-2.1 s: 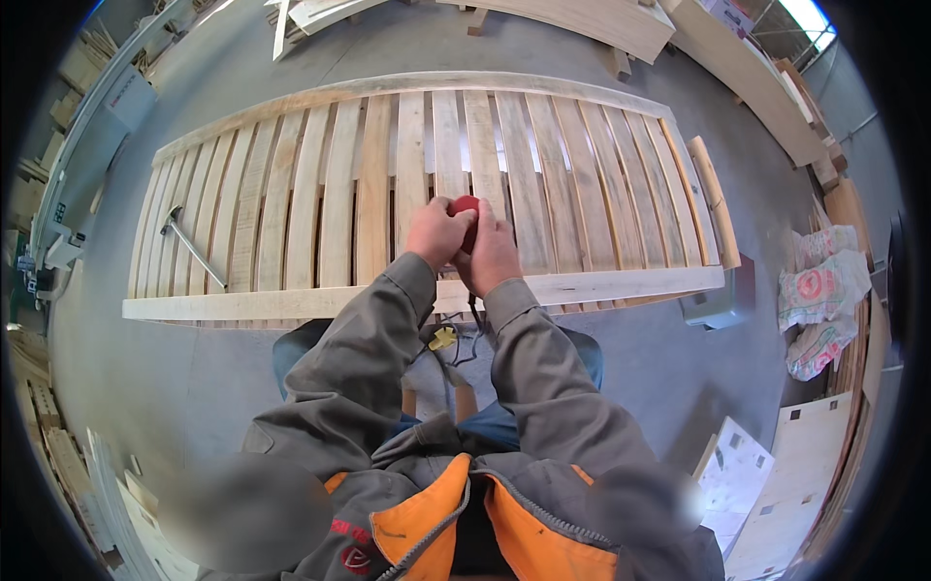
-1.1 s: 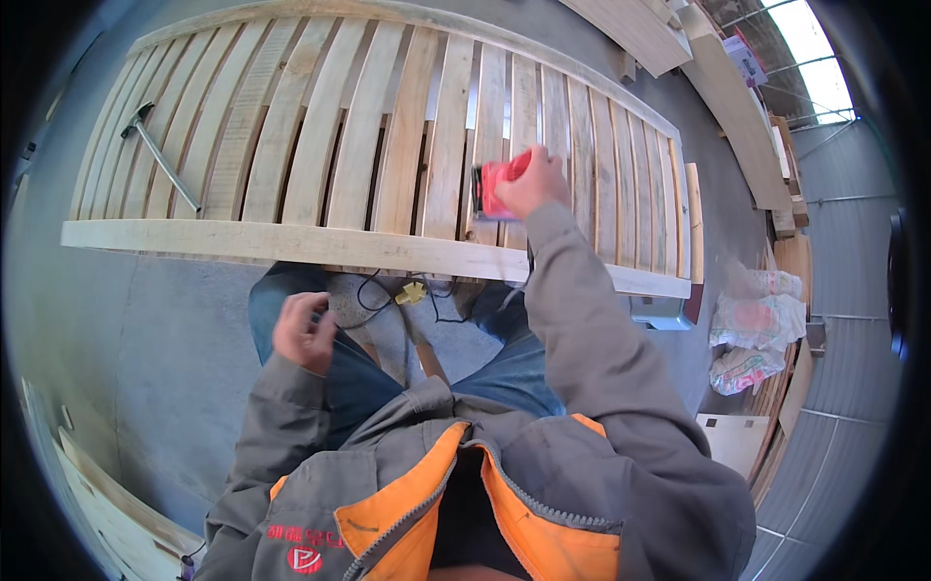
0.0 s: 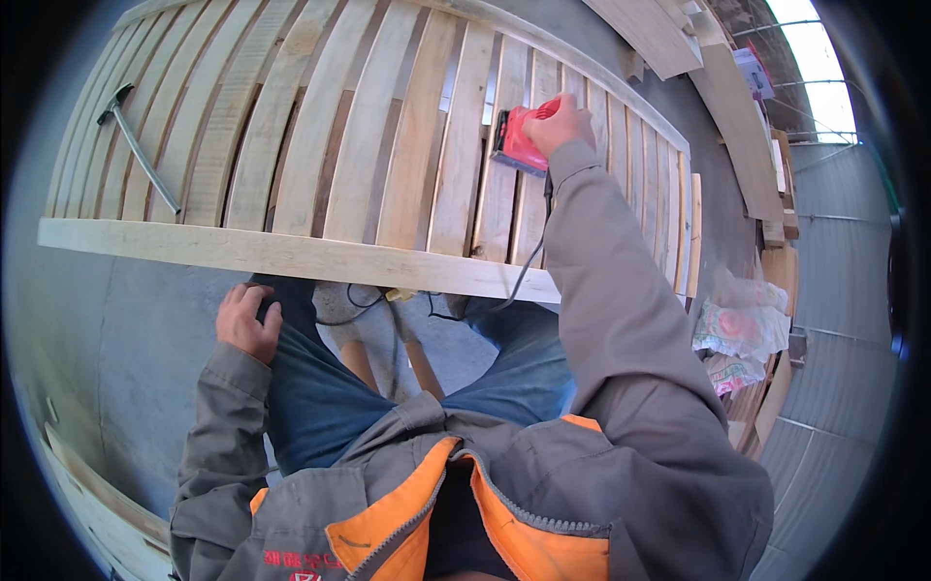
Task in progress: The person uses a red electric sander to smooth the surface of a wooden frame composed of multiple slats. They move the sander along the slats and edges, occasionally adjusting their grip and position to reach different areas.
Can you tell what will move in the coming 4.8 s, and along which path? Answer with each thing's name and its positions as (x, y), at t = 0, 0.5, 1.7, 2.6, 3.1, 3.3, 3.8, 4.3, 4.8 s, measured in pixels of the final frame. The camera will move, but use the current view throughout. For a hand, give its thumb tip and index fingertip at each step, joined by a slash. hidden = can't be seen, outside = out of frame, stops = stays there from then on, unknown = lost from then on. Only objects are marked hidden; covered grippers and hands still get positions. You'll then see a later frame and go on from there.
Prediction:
red electric sander: (522, 138) (509, 219) (513, 192) (532, 163) (549, 114) (547, 98) (531, 93) (518, 154) (517, 200)
right hand: (527, 115)/(560, 100) (515, 213)/(546, 182) (522, 193)/(555, 163) (544, 163)/(576, 137) (557, 109)/(586, 88) (555, 91)/(584, 72) (543, 91)/(567, 72) (524, 162)/(558, 134) (525, 205)/(558, 177)

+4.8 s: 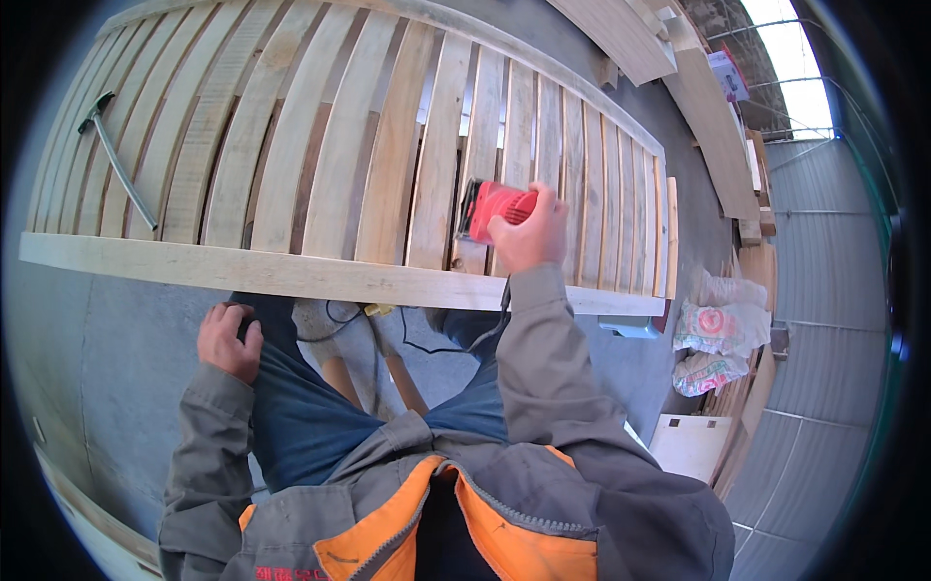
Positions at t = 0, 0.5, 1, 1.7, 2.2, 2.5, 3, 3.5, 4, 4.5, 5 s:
red electric sander: (493, 212) (506, 157) (510, 115) (512, 70) (497, 91) (494, 120) (489, 166) (485, 222) (491, 171) (496, 133) (506, 107)
right hand: (501, 217)/(534, 187) (515, 160)/(547, 134) (519, 118)/(549, 94) (520, 68)/(548, 51) (502, 90)/(530, 71) (503, 121)/(529, 97) (495, 170)/(523, 141) (489, 229)/(523, 194) (497, 171)/(530, 146) (501, 134)/(532, 109) (514, 105)/(545, 83)

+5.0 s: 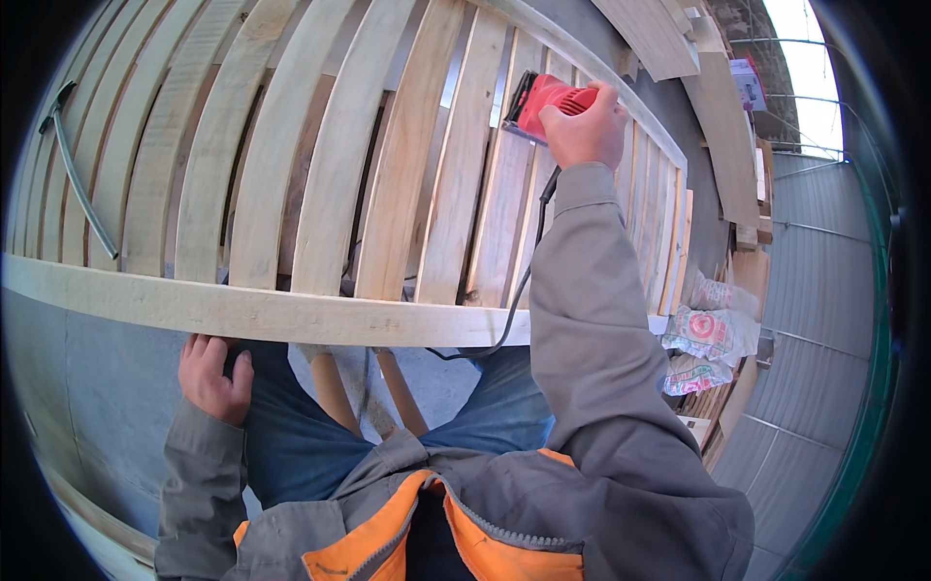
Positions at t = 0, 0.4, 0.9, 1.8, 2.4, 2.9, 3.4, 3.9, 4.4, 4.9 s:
red electric sander: (543, 107) (539, 77) (533, 67) (516, 186) (506, 236) (518, 154) (538, 98) (534, 55) (551, 42) (529, 104)
right hand: (554, 107)/(592, 86) (552, 75)/(586, 56) (536, 68)/(573, 47) (521, 195)/(559, 164) (517, 233)/(547, 203) (536, 143)/(563, 125) (550, 90)/(584, 73) (546, 47)/(579, 33) (559, 33)/(595, 23) (543, 100)/(574, 80)

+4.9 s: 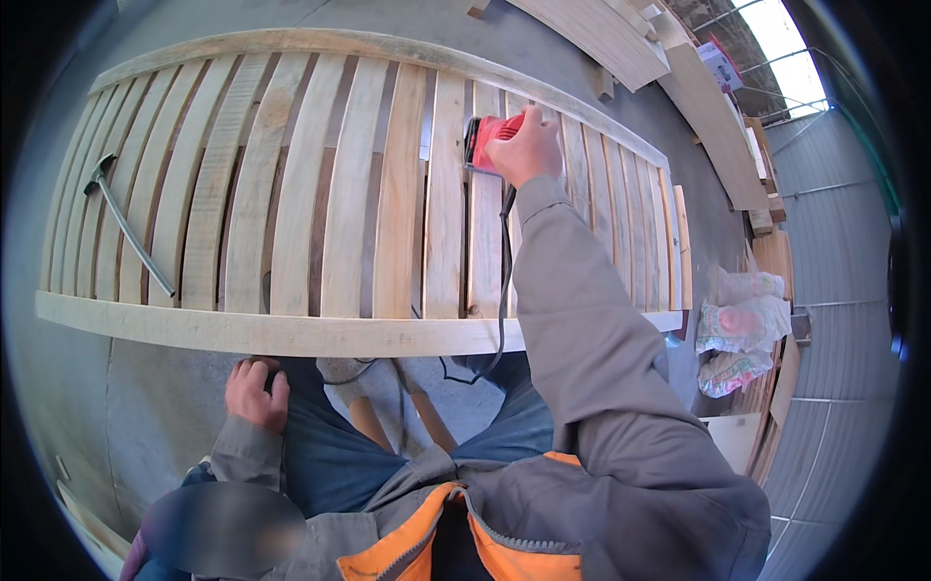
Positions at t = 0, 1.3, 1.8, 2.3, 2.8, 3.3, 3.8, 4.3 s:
red electric sander: (493, 144) (525, 245) (495, 172) (495, 131) (499, 100) (499, 130) (506, 98) (523, 133)
right hand: (503, 138)/(525, 114) (522, 233)/(546, 199) (496, 152)/(518, 136) (495, 110)/(528, 96) (500, 80)/(524, 72) (503, 114)/(527, 99) (505, 80)/(527, 69) (522, 119)/(529, 104)

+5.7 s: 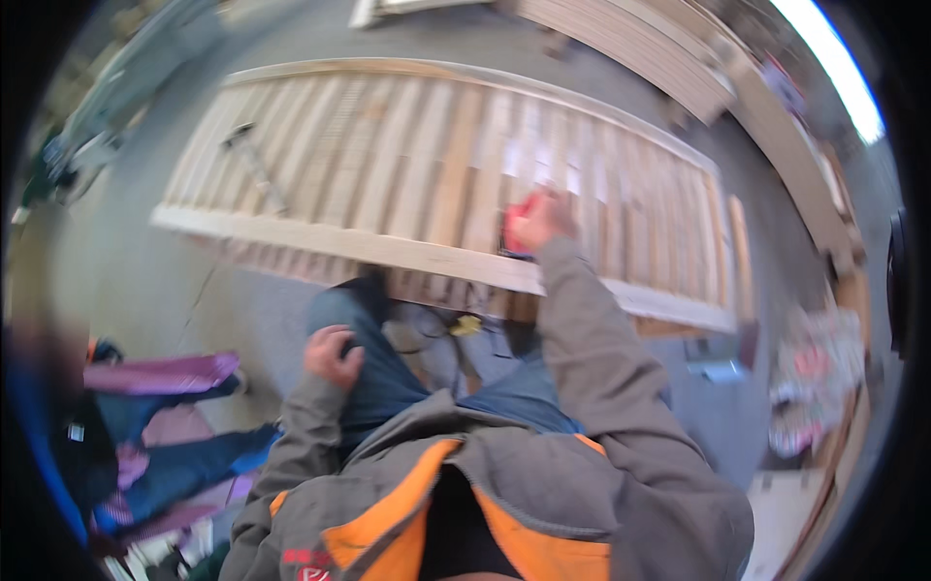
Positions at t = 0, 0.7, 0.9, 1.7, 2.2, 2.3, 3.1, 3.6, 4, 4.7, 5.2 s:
red electric sander: (525, 227) (575, 172) (579, 159) (573, 219) (584, 249) (589, 253) (574, 186) (583, 157) (581, 139) (582, 126) (585, 172)
left hand: (358, 351)/(351, 336) (359, 315)/(358, 313) (361, 309)/(358, 307) (370, 311)/(368, 310) (361, 319)/(358, 316) (362, 320)/(358, 314) (359, 309)/(353, 298) (360, 308)/(355, 297) (361, 306)/(359, 290) (365, 305)/(363, 281) (365, 301)/(360, 293)
right hand: (520, 213)/(540, 204) (576, 154)/(604, 145) (578, 142)/(604, 134) (580, 205)/(608, 184) (589, 232)/(616, 216) (595, 235)/(620, 225) (578, 171)/(603, 164) (584, 141)/(609, 131) (581, 122)/(606, 115) (579, 111)/(602, 103) (588, 160)/(614, 146)

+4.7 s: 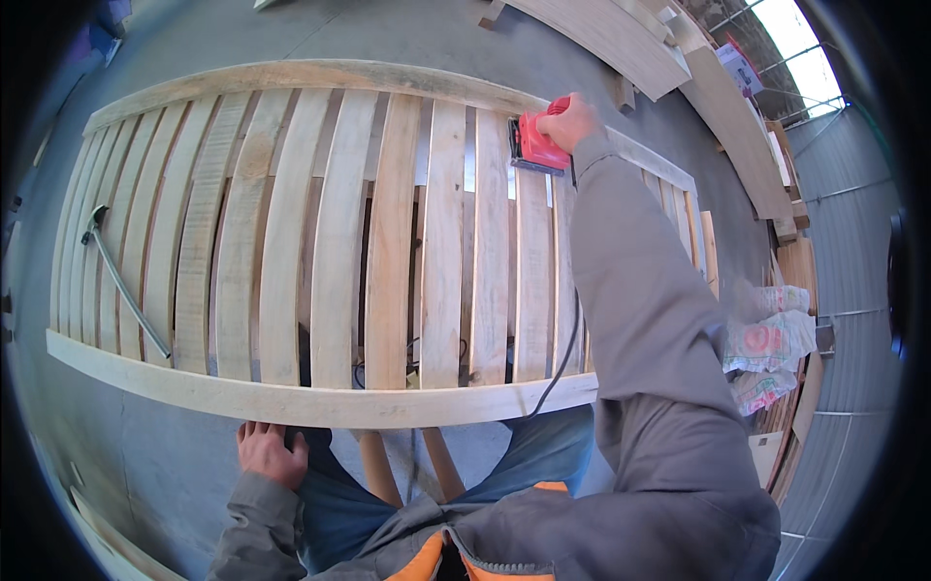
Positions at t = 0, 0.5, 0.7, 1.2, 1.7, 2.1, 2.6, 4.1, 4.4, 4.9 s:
red electric sander: (540, 139) (549, 213) (552, 248) (535, 316) (536, 322) (540, 271) (534, 275) (530, 335) (525, 320) (530, 325)
right hand: (539, 121)/(567, 105) (555, 201)/(588, 173) (558, 236)/(592, 204) (538, 305)/(571, 278) (540, 312)/(574, 283) (547, 250)/(584, 232) (539, 259)/(576, 239) (539, 326)/(574, 297) (533, 312)/(571, 282) (538, 316)/(572, 292)

